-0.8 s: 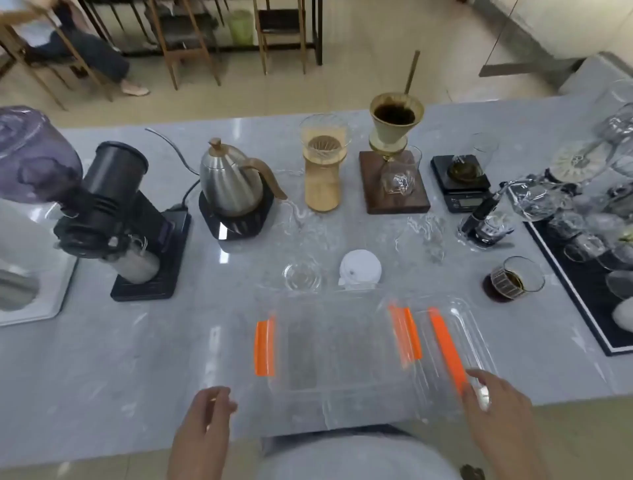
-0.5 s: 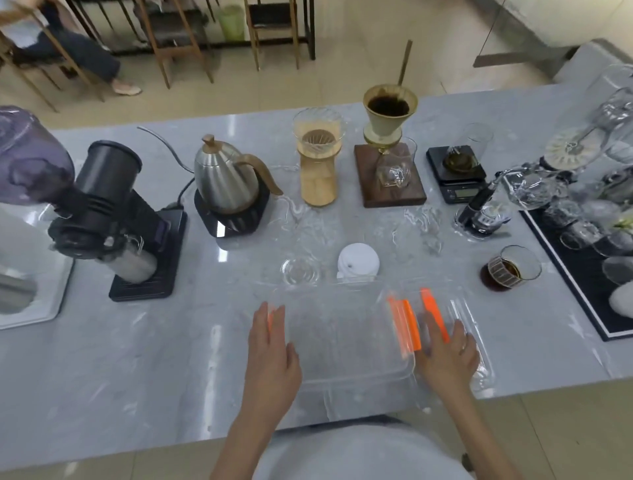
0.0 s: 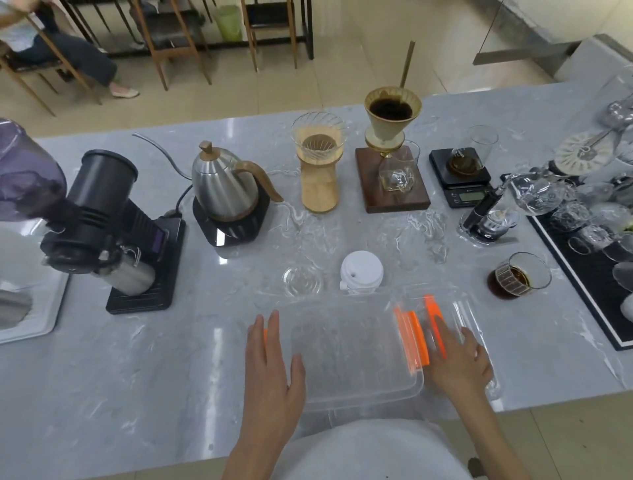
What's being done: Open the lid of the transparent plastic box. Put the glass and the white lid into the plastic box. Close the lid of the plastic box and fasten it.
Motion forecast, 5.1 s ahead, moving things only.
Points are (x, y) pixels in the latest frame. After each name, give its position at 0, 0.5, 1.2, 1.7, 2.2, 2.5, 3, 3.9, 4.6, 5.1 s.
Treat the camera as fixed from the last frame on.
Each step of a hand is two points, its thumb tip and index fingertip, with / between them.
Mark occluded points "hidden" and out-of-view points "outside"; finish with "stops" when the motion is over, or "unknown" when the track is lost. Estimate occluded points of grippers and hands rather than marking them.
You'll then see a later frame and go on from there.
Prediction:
clear box lid with orange handle: (445, 341) (441, 340) (441, 340) (441, 340) (441, 340) (441, 340) (441, 340) (474, 389) (349, 333) (340, 336)
small clear glass: (303, 280) (300, 281) (260, 243) (326, 344) (321, 360) (323, 360) (317, 353) stops
round white lid: (361, 271) (357, 275) (411, 245) (364, 343) (358, 353) (359, 353) (363, 341) stops
left hand: (294, 352)/(274, 312) (329, 285)/(299, 259) (279, 246)/(252, 246) (336, 372)/(320, 326) (351, 365)/(318, 333) (328, 357)/(319, 334) (301, 352)/(299, 314) (283, 332)/(269, 307) (279, 335)/(271, 310) (284, 355)/(266, 307)
right hand: (426, 338)/(437, 316) (331, 273)/(356, 252) (405, 228)/(413, 225) (356, 370)/(347, 319) (345, 372)/(342, 321) (355, 364)/(347, 325) (379, 332)/(371, 297) (502, 427)/(511, 434) (407, 310)/(405, 321) (400, 314)/(405, 293)

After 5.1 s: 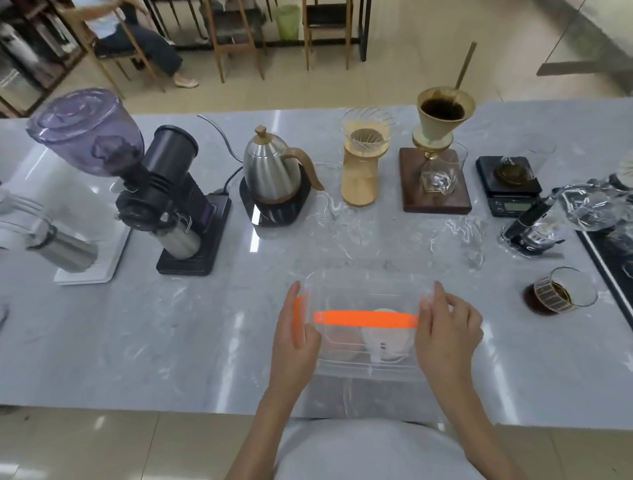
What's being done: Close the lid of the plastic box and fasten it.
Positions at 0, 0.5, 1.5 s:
left hand: (310, 330)/(299, 283) (306, 316)/(303, 286) (312, 319)/(293, 290)
right hand: (428, 309)/(436, 290) (420, 296)/(418, 303) (426, 299)/(439, 272)

